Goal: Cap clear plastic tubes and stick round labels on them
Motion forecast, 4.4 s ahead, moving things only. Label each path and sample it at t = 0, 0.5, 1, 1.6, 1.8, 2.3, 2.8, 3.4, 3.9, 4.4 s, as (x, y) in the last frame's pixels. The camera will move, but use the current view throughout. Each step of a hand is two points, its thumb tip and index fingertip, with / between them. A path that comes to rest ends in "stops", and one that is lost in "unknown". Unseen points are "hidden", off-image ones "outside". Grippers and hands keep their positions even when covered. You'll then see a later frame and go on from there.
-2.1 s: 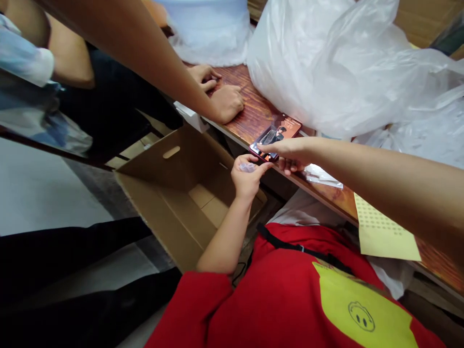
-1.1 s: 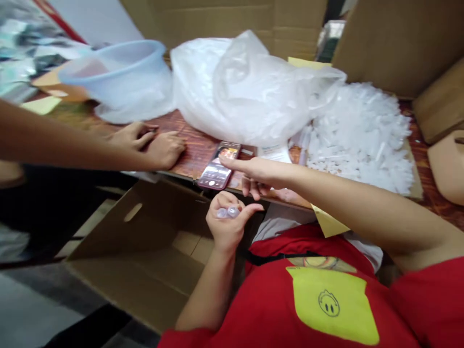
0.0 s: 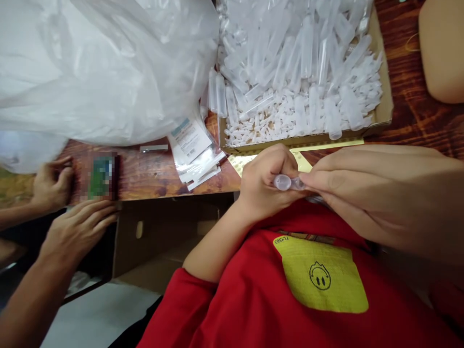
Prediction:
pair of clear plastic tubes: (289, 183) (293, 178) (296, 171) (299, 170) (301, 170) (299, 170) (289, 170) (298, 171) stops
left hand: (331, 189)/(286, 186) (316, 168)/(287, 180) (314, 162)/(289, 173) (317, 162)/(294, 172) (315, 162)/(296, 172) (314, 161)/(296, 171) (325, 179)/(293, 171) (336, 183)/(296, 171) stops
right hand: (326, 188)/(319, 205) (324, 190)/(310, 194) (317, 182)/(311, 189) (326, 174)/(318, 181) (331, 168)/(317, 179) (329, 171)/(318, 177) (318, 174)/(321, 175) (315, 173)/(314, 179) (315, 171)/(316, 178) (313, 173)/(309, 172)

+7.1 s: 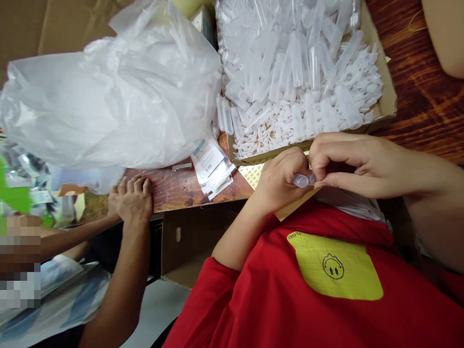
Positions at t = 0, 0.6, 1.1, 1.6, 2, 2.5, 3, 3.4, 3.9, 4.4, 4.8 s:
pair of clear plastic tubes: (304, 180) (269, 165) (272, 158) (272, 158) (263, 156) (266, 158) (271, 164) (277, 162) (280, 161) (277, 152) (282, 152)
small round label: hidden hidden hidden hidden hidden (311, 141) (312, 137) (318, 133) (326, 135) (324, 137) (326, 142)
left hand: (335, 182)/(301, 180) (326, 181)/(291, 165) (328, 145)/(322, 145) (329, 148)/(314, 153) (309, 137)/(305, 151) (315, 135)/(308, 143) (320, 139)/(313, 142) (324, 135)/(318, 138) (326, 136)/(322, 133) (333, 131)/(318, 138) (337, 139)/(318, 145)
right hand: (321, 181)/(326, 184) (320, 169)/(333, 167) (314, 142)/(339, 153) (312, 144)/(329, 150) (317, 159)/(334, 147) (318, 149)/(302, 140) (329, 135)/(306, 132) (331, 139)/(318, 128) (343, 131)/(321, 131) (330, 138)/(325, 137) (326, 149)/(330, 143)

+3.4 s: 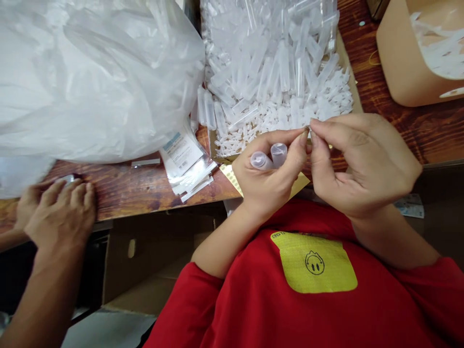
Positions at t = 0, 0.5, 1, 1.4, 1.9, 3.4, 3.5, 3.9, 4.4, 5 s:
pair of clear plastic tubes: (269, 158) (271, 157) (268, 149) (273, 149) (275, 149) (298, 188) (298, 189) (300, 200) (302, 210) (284, 187)
small round label: (309, 132) (316, 135) (313, 137) (313, 142) (313, 145) (314, 152) (314, 154) (317, 158) hidden hidden
left hand: (315, 134)/(308, 137) (316, 135)/(311, 134) (322, 131)/(307, 138) (325, 138)/(306, 145) (328, 139)/(311, 158) (317, 174)/(321, 160) (310, 169)/(322, 162) (311, 177)/(325, 168) (311, 180)/(333, 174) (331, 172)/(325, 169)
right hand: (320, 139)/(309, 127) (329, 133)/(312, 131) (317, 139)/(313, 138) (313, 149)/(316, 144) (314, 167)/(315, 148) unknown

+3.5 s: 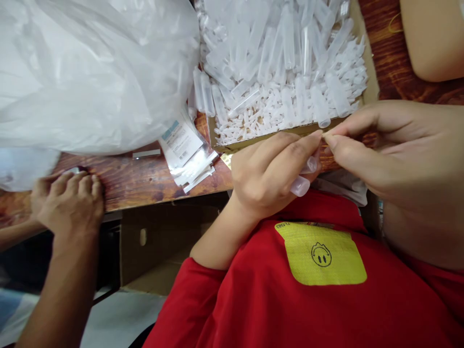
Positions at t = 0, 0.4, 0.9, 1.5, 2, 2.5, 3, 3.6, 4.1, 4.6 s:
pair of clear plastic tubes: (304, 177) (307, 189) (309, 200) (289, 174) (283, 156) (275, 153) (279, 152) (280, 152) (278, 151) (275, 152)
small round label: (323, 136) (327, 142) hidden hidden hidden hidden hidden hidden (329, 153) (329, 154)
left hand: (319, 154)/(333, 145) (319, 163)/(336, 152) (319, 167)/(345, 159) (344, 156)/(337, 153) (357, 149)/(304, 145) (343, 146)/(291, 143) (348, 142)/(299, 141) (342, 145)/(301, 144) (337, 144)/(303, 148) (331, 146)/(305, 146)
right hand: (330, 137)/(322, 147) (324, 138)/(335, 154) (318, 145)/(340, 155) (362, 138)/(367, 151) (325, 161)/(331, 160) (335, 170)/(323, 165) (333, 169)/(323, 163) (332, 169)/(323, 166) (333, 172)/(337, 153) (341, 171)/(339, 156)

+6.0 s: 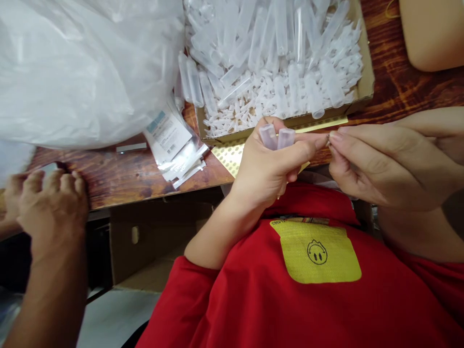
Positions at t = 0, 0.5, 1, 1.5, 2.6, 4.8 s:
pair of clear plastic tubes: (277, 139) (276, 138) (275, 136) (281, 137) (286, 139) (293, 146)
small round label: (328, 140) (328, 136) (328, 132) (334, 136) (342, 137) (339, 130)
left hand: (344, 131)/(281, 136) (331, 128)/(278, 136) (348, 122)/(280, 139) (342, 135)/(284, 135) (339, 130)/(320, 131) (343, 135)/(329, 134)
right hand: (330, 151)/(324, 140) (336, 145)/(325, 136) (331, 146)/(332, 125) (342, 128)/(336, 132) (344, 130)/(346, 143) (339, 128)/(346, 142)

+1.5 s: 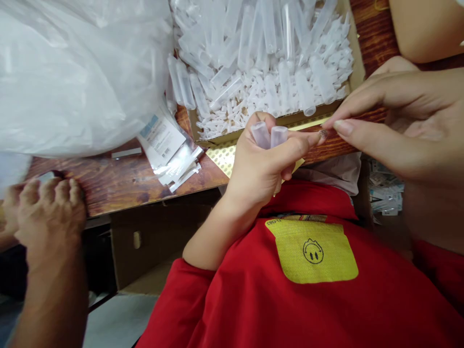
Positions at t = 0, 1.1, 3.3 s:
pair of clear plastic tubes: (270, 136) (276, 138) (284, 145)
small round label: (323, 133) (333, 133) (329, 127)
left hand: (330, 132)/(274, 134) (329, 126)/(311, 129) (333, 131)/(320, 131)
right hand: (332, 125)/(327, 128) (335, 126)/(337, 139) (328, 124)/(337, 139)

